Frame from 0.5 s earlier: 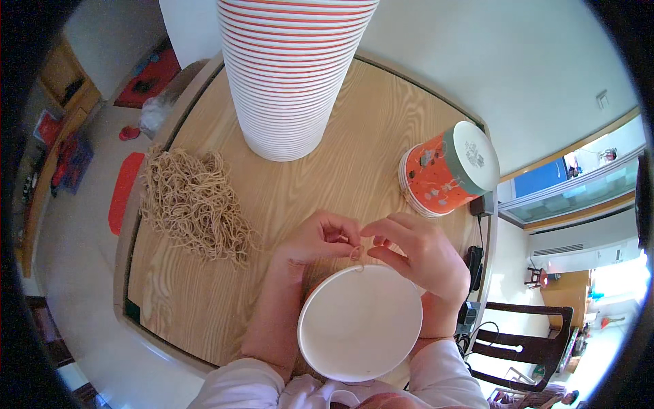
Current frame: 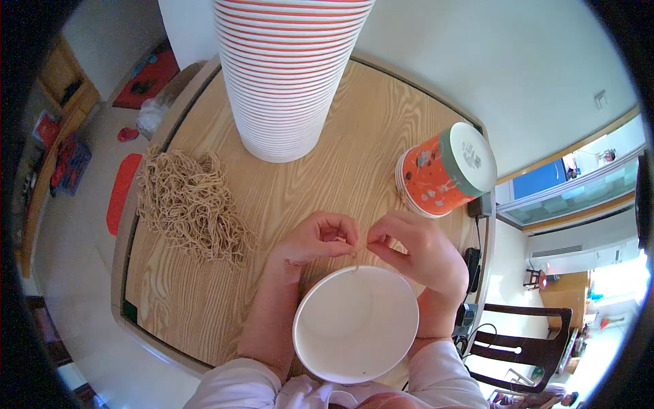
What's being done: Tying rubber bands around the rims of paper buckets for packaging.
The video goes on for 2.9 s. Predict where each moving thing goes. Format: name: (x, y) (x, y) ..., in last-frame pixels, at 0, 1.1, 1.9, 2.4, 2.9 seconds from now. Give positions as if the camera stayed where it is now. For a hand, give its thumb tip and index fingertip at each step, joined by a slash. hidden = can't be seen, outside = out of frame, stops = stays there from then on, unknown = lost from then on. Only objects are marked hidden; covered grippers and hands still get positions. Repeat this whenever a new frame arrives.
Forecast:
tan string band: (357, 256) (360, 252) (367, 255) (369, 253) (371, 248)
left hand: (351, 254)/(350, 246) (348, 235)/(350, 232) (357, 251)/(368, 237) (359, 252)/(365, 242) (357, 247)/(358, 241)
right hand: (374, 249)/(376, 241) (373, 264)/(365, 260) (373, 261)/(364, 256) (379, 263)/(369, 257) (384, 260)/(378, 255)

